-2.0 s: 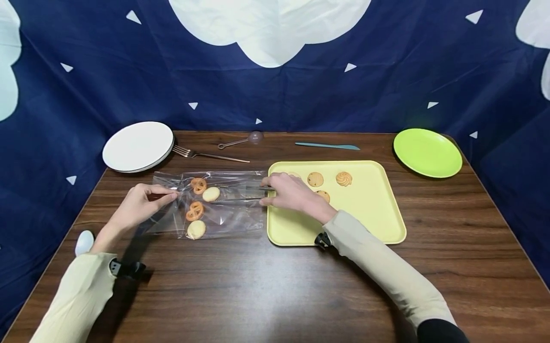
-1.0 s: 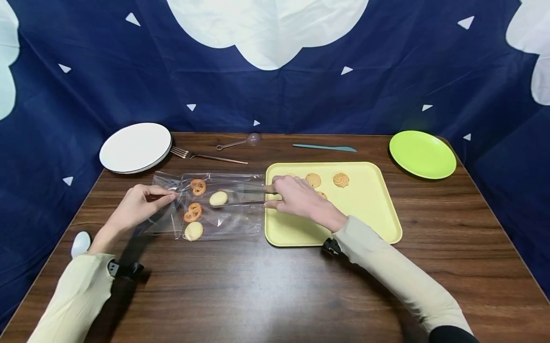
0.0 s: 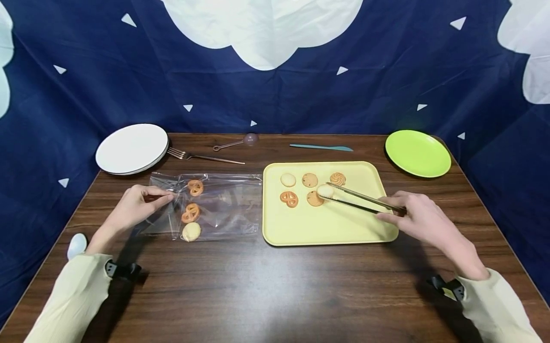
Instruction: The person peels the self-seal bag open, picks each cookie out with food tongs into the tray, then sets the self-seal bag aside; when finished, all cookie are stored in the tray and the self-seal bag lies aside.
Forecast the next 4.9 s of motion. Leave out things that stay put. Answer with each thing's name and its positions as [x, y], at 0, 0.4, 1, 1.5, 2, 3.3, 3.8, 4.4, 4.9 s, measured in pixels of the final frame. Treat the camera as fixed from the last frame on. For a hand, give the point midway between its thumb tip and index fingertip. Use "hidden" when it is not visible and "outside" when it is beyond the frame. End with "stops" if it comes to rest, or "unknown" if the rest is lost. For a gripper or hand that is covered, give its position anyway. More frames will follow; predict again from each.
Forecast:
metal food tongs: [364, 202] [374, 209] [322, 203] [264, 198] [237, 193] [248, 196] [282, 204] [330, 233] [336, 226]
pale round cookie: [325, 191] [335, 196] stops
pretzel-shaped cookie: [195, 188] [195, 188] [195, 188] [195, 188] [195, 188] [209, 192] [239, 193] [286, 221] [289, 223]
right hand: [371, 208] [380, 216] [328, 207] [261, 202] [234, 197] [250, 207] [284, 209] [336, 238] [337, 231]

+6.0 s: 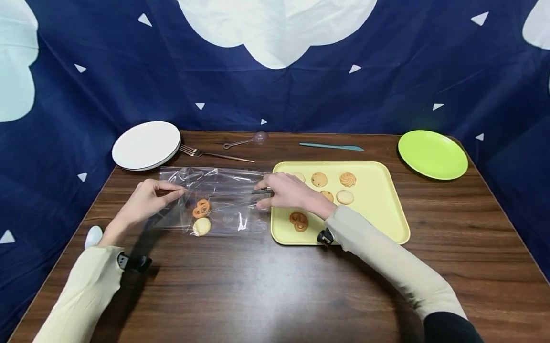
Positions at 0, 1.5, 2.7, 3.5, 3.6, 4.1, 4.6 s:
metal food tongs: [253, 195] [247, 204] [302, 203] [371, 230] stops
pretzel-shaped cookie: [201, 208] [203, 207] [261, 197] [327, 216] stops
right hand: [248, 199] [241, 208] [307, 208] [377, 236] stops

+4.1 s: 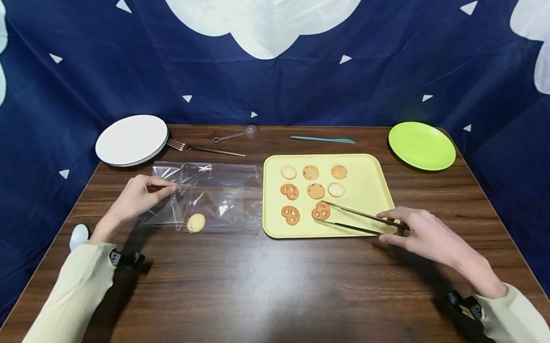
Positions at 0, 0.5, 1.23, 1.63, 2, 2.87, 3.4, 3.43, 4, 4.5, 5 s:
metal food tongs: [365, 222] [363, 221] [364, 221] [364, 220] [365, 214] [279, 202] [241, 207] [241, 207] [240, 207] [265, 197] [342, 198]
pale round cookie: [196, 222] [196, 222] [196, 222] [196, 222] [196, 222] [196, 222] [196, 222] [196, 222] [196, 222] [222, 204] [298, 193]
right hand: [372, 229] [369, 231] [372, 227] [373, 226] [371, 225] [272, 205] [242, 206] [241, 206] [240, 205] [269, 197] [351, 201]

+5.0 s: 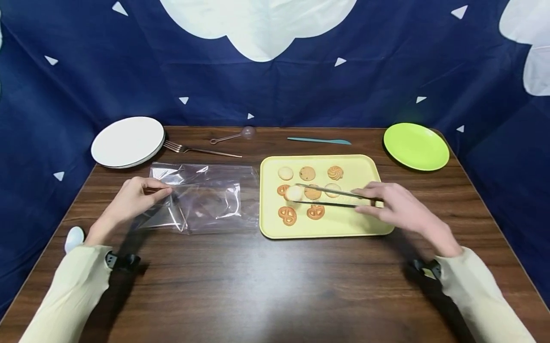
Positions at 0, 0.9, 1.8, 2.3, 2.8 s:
metal food tongs: [338, 198] [384, 220] [428, 208] [428, 210] [427, 217]
pale round cookie: [294, 193] [337, 208] stops
left hand: [163, 191] [156, 191] [162, 197] [168, 200] [184, 193]
right hand: [346, 201] [392, 226] [430, 220] [428, 222] unknown

